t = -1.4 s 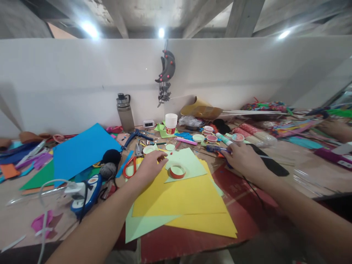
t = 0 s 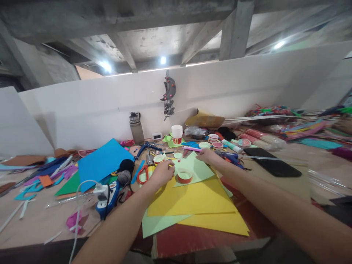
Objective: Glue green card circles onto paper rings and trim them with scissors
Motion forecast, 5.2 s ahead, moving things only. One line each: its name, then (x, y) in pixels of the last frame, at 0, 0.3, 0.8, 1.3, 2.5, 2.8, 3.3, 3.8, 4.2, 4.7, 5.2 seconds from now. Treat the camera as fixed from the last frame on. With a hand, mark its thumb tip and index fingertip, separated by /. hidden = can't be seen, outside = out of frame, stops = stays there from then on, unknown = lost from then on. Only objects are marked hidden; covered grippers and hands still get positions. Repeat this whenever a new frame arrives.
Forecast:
large green card with paper ring: (193, 169) (197, 163) (187, 146) (189, 144) (188, 148) (188, 148) (187, 148) (187, 146) (190, 144) (188, 145) (186, 148)
left hand: (174, 168)/(176, 166) (175, 162)/(174, 160) (176, 156)/(173, 155) (180, 162)/(175, 160) (178, 159)/(179, 157) (177, 158)/(179, 158) (173, 155)/(174, 152) (176, 161)/(175, 153) (175, 157)/(175, 158) (167, 150)/(170, 153) (167, 151)/(168, 155)
right hand: (194, 155)/(195, 154) (203, 149)/(202, 151) (197, 137)/(198, 139) (196, 141)/(192, 140) (194, 144)/(190, 145) (194, 144)/(189, 143) (192, 147)/(187, 146) (194, 146)/(189, 143) (195, 144)/(192, 141) (192, 147)/(192, 143) (191, 149)/(190, 149)

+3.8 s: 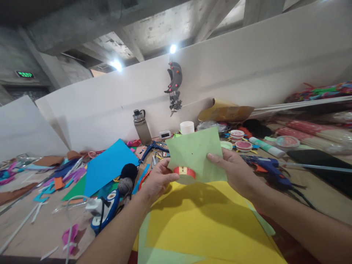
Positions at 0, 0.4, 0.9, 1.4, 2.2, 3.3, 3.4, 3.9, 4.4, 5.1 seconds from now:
large green card with paper ring: (196, 155) (200, 152) (198, 152) (195, 156) (192, 157) (190, 167) (193, 169) stops
left hand: (181, 175)/(180, 161) (180, 169)/(181, 167) (169, 159)/(175, 159) (169, 158)/(173, 162) (164, 155)/(172, 154) (163, 153)/(169, 152) (165, 154)/(171, 154) stops
right hand: (206, 154)/(200, 147) (208, 149)/(204, 143) (205, 153)/(205, 146) (203, 155)/(201, 154) (203, 157)/(201, 154) (199, 162)/(196, 157) stops

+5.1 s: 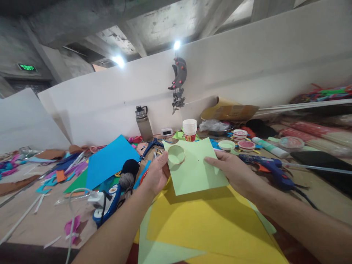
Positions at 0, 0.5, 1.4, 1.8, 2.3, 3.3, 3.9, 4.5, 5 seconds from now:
large green card with paper ring: (195, 166) (194, 164) (197, 168) (191, 168) (169, 140) (155, 138) (177, 149) (182, 154) (182, 154)
small green card piece with paper ring: hidden hidden hidden hidden hidden (165, 161) (188, 143) (165, 151) (137, 145)
red and yellow handled scissors: hidden hidden hidden hidden (157, 177) (157, 177) (157, 177) (157, 177) (149, 175)
left hand: (167, 150)/(174, 149) (170, 153)/(175, 150) (170, 152)/(176, 152) (170, 151)/(176, 154) (147, 140)/(152, 139) (135, 141)/(140, 140) (158, 142)/(156, 143) (166, 150)/(168, 149) (138, 143)/(137, 143)
right hand: (202, 159)/(199, 154) (202, 158)/(198, 151) (201, 161)/(197, 154) (204, 153)/(201, 149) (245, 137)/(239, 137) (172, 160)/(171, 163) (193, 145)/(191, 148) (175, 156)/(170, 154) (147, 180)/(154, 173)

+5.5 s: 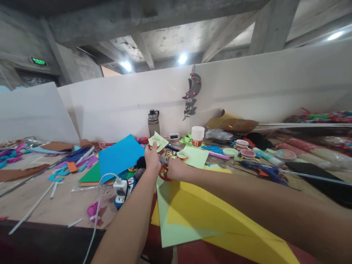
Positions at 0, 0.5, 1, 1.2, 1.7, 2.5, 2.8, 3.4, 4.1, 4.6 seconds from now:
small green card piece with paper ring: (157, 142) (158, 138) (170, 144) (174, 144) (178, 145) (180, 146) (177, 147) (179, 147) stops
red and yellow handled scissors: (164, 169) (195, 154) (204, 162) (205, 165) (205, 167) (208, 170) (205, 170) (206, 168) stops
left hand: (157, 140)/(155, 141) (155, 140)/(153, 139) (169, 143)/(166, 142) (173, 144)/(170, 141) (179, 144)/(175, 142) (180, 146)/(175, 143) (180, 146)/(176, 143) (184, 147)/(180, 145) (187, 150)/(183, 148) (186, 149)/(183, 149)
right hand: (165, 171)/(167, 165) (190, 165)/(188, 147) (195, 166)/(195, 154) (194, 166)/(194, 157) (194, 166)/(195, 164) (194, 165)/(193, 164) (194, 167)/(193, 165) (194, 166)/(195, 166) (194, 166)/(197, 166) (195, 166)/(199, 167)

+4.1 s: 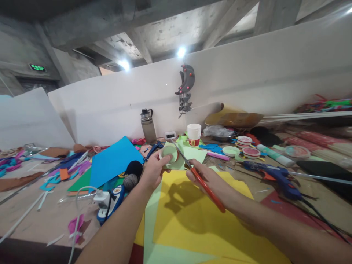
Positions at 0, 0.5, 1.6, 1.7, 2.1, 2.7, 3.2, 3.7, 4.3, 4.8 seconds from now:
left hand: (175, 156)/(172, 153) (174, 155)/(172, 153) (173, 155)/(171, 154) (172, 155)/(170, 153) (174, 156)/(172, 154) (173, 157)/(172, 155) (172, 157)/(169, 152) (170, 153)/(165, 149) (174, 158)/(171, 152) (173, 158)/(169, 154)

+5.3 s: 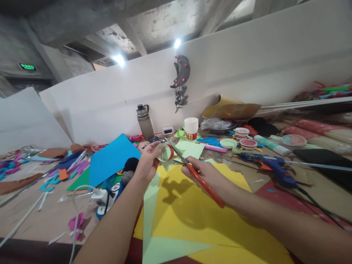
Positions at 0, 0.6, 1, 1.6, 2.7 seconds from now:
left hand: (165, 148)/(162, 143) (171, 153)/(166, 147) stops

